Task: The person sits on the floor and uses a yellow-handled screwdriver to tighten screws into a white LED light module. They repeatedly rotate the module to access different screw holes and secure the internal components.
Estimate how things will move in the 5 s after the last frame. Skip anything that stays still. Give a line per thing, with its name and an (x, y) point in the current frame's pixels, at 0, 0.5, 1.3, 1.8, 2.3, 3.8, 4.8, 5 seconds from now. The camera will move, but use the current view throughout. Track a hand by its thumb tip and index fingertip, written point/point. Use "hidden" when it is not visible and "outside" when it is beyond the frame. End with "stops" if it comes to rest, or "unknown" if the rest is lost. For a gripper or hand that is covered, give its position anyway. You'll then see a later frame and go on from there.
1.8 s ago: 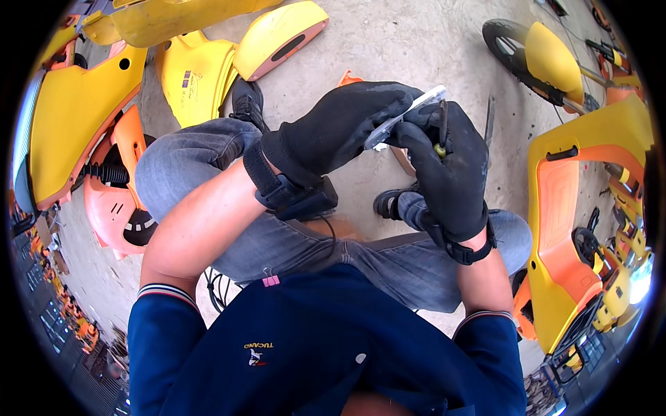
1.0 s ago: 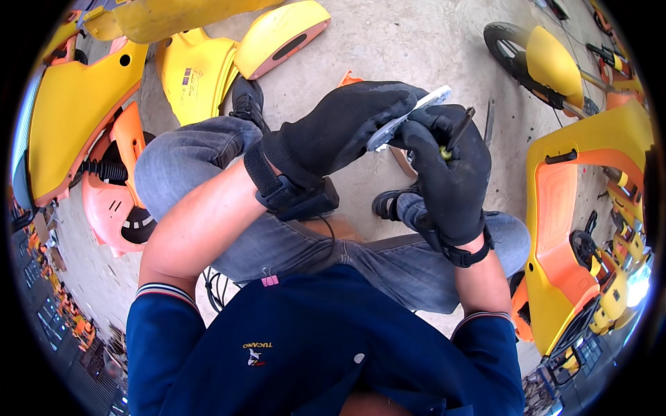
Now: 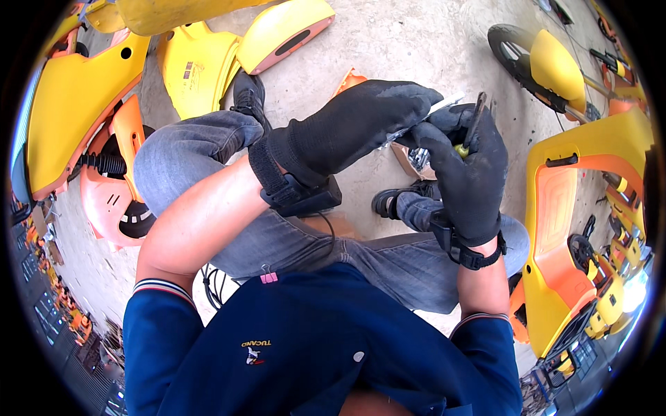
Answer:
oval LED light module: (427, 112) (425, 116) (420, 120) (419, 120) (414, 102) (374, 28) (375, 21) (376, 20)
yellow-handled screwdriver: (463, 149) (465, 149) (470, 150) (479, 143) (508, 136) (515, 69) (478, 86) (478, 86)
left hand: (416, 120)/(437, 112) (417, 124)/(437, 118) (409, 133)/(437, 102) (403, 131)/(431, 105) (411, 119)/(435, 85) (350, 11)/(386, 20) (349, 8)/(386, 13) (351, 9)/(385, 13)
right hand: (422, 128)/(438, 125) (424, 131)/(434, 129) (433, 131)/(437, 124) (444, 123)/(447, 123) (518, 110)/(513, 85) (537, 122)/(543, 94) (515, 131)/(523, 103) (515, 132)/(523, 104)

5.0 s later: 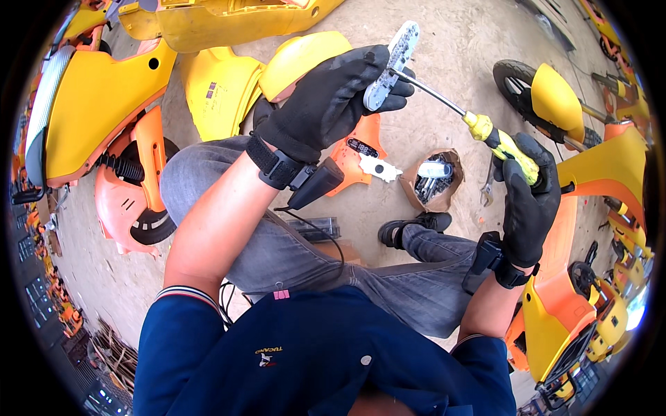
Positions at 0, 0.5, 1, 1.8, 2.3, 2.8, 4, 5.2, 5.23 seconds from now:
yellow-handled screwdriver: (478, 125) (471, 126) (462, 134) (451, 136) (446, 139) (442, 142) (442, 139) (437, 157) (437, 158)
left hand: (371, 55)/(400, 58) (373, 54)/(396, 52) (370, 50)/(394, 49) (367, 54)/(387, 54) (366, 55)/(384, 53) (367, 57)/(388, 55) (367, 61)/(391, 55) (372, 69)/(391, 55) (371, 72)/(390, 55)
right hand: (510, 166)/(518, 139) (503, 166)/(514, 141) (483, 176)/(492, 156) (471, 173)/(479, 155) (461, 170)/(469, 156) (458, 171)/(463, 158) (447, 172)/(466, 144) (449, 182)/(438, 173) (451, 178)/(439, 170)

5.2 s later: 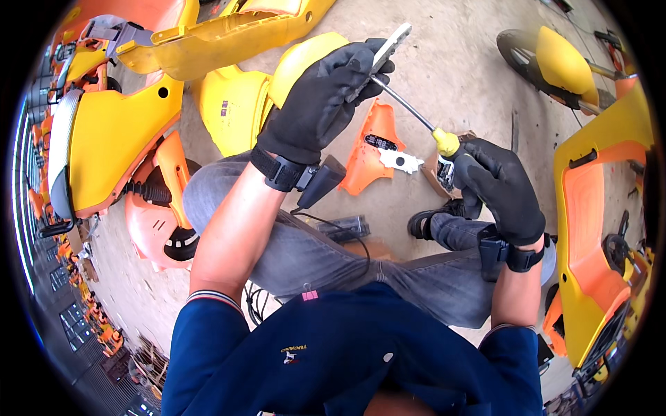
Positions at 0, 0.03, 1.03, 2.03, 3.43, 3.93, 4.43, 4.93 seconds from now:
oval LED light module: (379, 60) (380, 61) (342, 68) (346, 67) (351, 75) (347, 70) (364, 58) (389, 71)
yellow-handled screwdriver: (445, 141) (445, 142) (424, 134) (394, 135) (426, 167) (426, 140) (476, 128) (458, 164)
white plastic light housing: (401, 161) (401, 161) (401, 161) (401, 161) (404, 161) (400, 142) (419, 76) (425, 86)
left hand: (362, 65)/(380, 46) (362, 68)/(379, 47) (312, 38)/(354, 38) (299, 46)/(357, 52) (322, 58)/(359, 61) (326, 43)/(361, 49) (346, 57)/(372, 44) (402, 96)/(390, 74)
right hand: (460, 165)/(450, 158) (462, 161)/(450, 155) (408, 136)/(412, 139) (388, 144)/(391, 135) (414, 169)/(415, 172) (418, 147)/(423, 146) (460, 108)/(455, 107) (461, 127)/(443, 129)

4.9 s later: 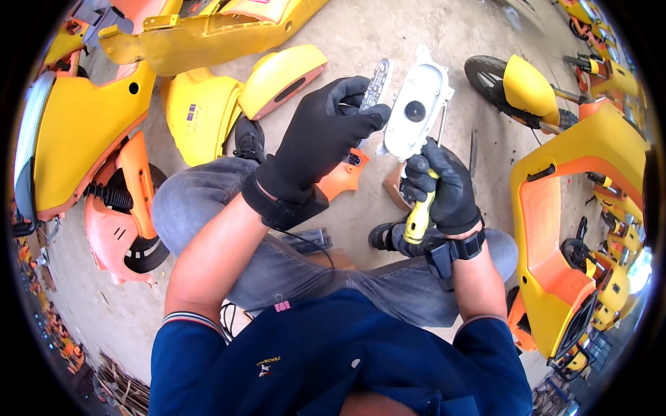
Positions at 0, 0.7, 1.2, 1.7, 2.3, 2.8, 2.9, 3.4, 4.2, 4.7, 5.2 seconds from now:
oval LED light module: (375, 89) (398, 112) (416, 125) (409, 124) (364, 95) (390, 101) (395, 107) (410, 116) (436, 125) stops
yellow-handled screwdriver: (430, 179) (415, 184) (404, 190) (405, 188) (428, 173) (427, 173) (426, 173) (434, 171) (426, 174) (430, 171) (432, 182)
white plastic light housing: (416, 108) (432, 105) (413, 128) (408, 127) (415, 128) (436, 127) (441, 128) (452, 122) (444, 134) (439, 132) (436, 131)
left hand: (387, 115)/(373, 92) (404, 141)/(390, 99) (410, 154)/(410, 101) (404, 151)/(399, 106) (368, 91)/(364, 60) (372, 96)/(367, 65) (380, 106)/(372, 73) (386, 135)/(388, 90) (404, 159)/(412, 102) (411, 145)/(411, 120) (405, 135)/(410, 128)
right hand: (434, 145)/(417, 147) (419, 152)/(401, 158) (408, 169)/(390, 158) (399, 167)/(390, 157) (417, 157)/(409, 154) (418, 154)/(410, 153) (418, 154)/(410, 153) (434, 149)/(424, 146) (419, 157)/(409, 147) (424, 157)/(412, 146) (431, 151)/(419, 146)

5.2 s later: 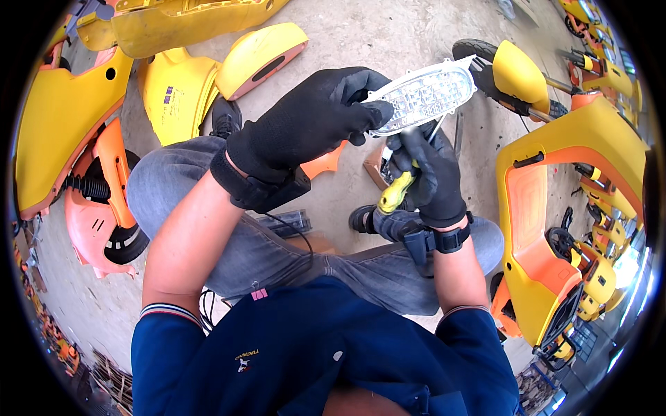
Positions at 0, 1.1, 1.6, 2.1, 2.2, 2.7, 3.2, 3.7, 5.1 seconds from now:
oval LED light module: (419, 99) (415, 113) (416, 116) (411, 127) (413, 127) (411, 128) (413, 127) (408, 130) (391, 152)
yellow-handled screwdriver: (415, 163) (454, 150) (457, 148) (454, 155) (456, 155) (456, 156) (455, 157) (452, 156) (445, 159)
white plastic light housing: (419, 99) (414, 110) (416, 113) (412, 121) (414, 121) (411, 123) (414, 124) (409, 126) (391, 148)
left hand: (386, 112)/(392, 106) (381, 125)/(391, 110) (372, 133)/(390, 113) (374, 146)/(390, 125) (380, 146)/(392, 122) (375, 143)/(388, 122) (389, 136)/(394, 118) (380, 149)/(390, 121) (394, 145)/(400, 116)
right hand: (415, 130)/(402, 125) (450, 121)/(443, 106) (465, 119)/(451, 101) (448, 120)/(441, 107) (450, 120)/(443, 108) (456, 116)/(443, 107) (453, 117)/(443, 109) (450, 120)/(441, 113) (422, 140)/(416, 126)

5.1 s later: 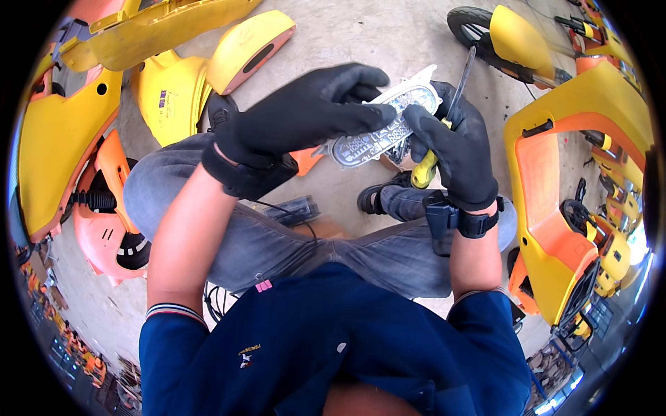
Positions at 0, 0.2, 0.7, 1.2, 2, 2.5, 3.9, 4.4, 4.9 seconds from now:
oval LED light module: (383, 127) (380, 128) (379, 128) (378, 122) (379, 127) (376, 128) (374, 128) (317, 75) (318, 73)
yellow-handled screwdriver: (442, 130) (439, 129) (436, 129) (441, 131) (440, 126) (437, 127) (435, 127) (430, 118) (405, 117)
white plastic light housing: (383, 123) (380, 124) (379, 125) (378, 120) (379, 123) (376, 123) (375, 123) (316, 78) (317, 76)
left hand: (383, 119)/(390, 88) (390, 117)/(395, 110) (385, 117)/(394, 114) (391, 108)/(395, 110) (387, 124)/(390, 112) (384, 134)/(389, 113) (380, 136)/(387, 111) (325, 63)/(343, 59) (323, 56)/(351, 48)
right hand: (414, 111)/(408, 97) (409, 111)/(402, 101) (405, 112)/(400, 101) (434, 91)/(413, 87) (408, 108)/(404, 97) (405, 110)/(402, 102) (402, 110)/(400, 99) (425, 89)/(417, 76) (394, 89)/(391, 93)

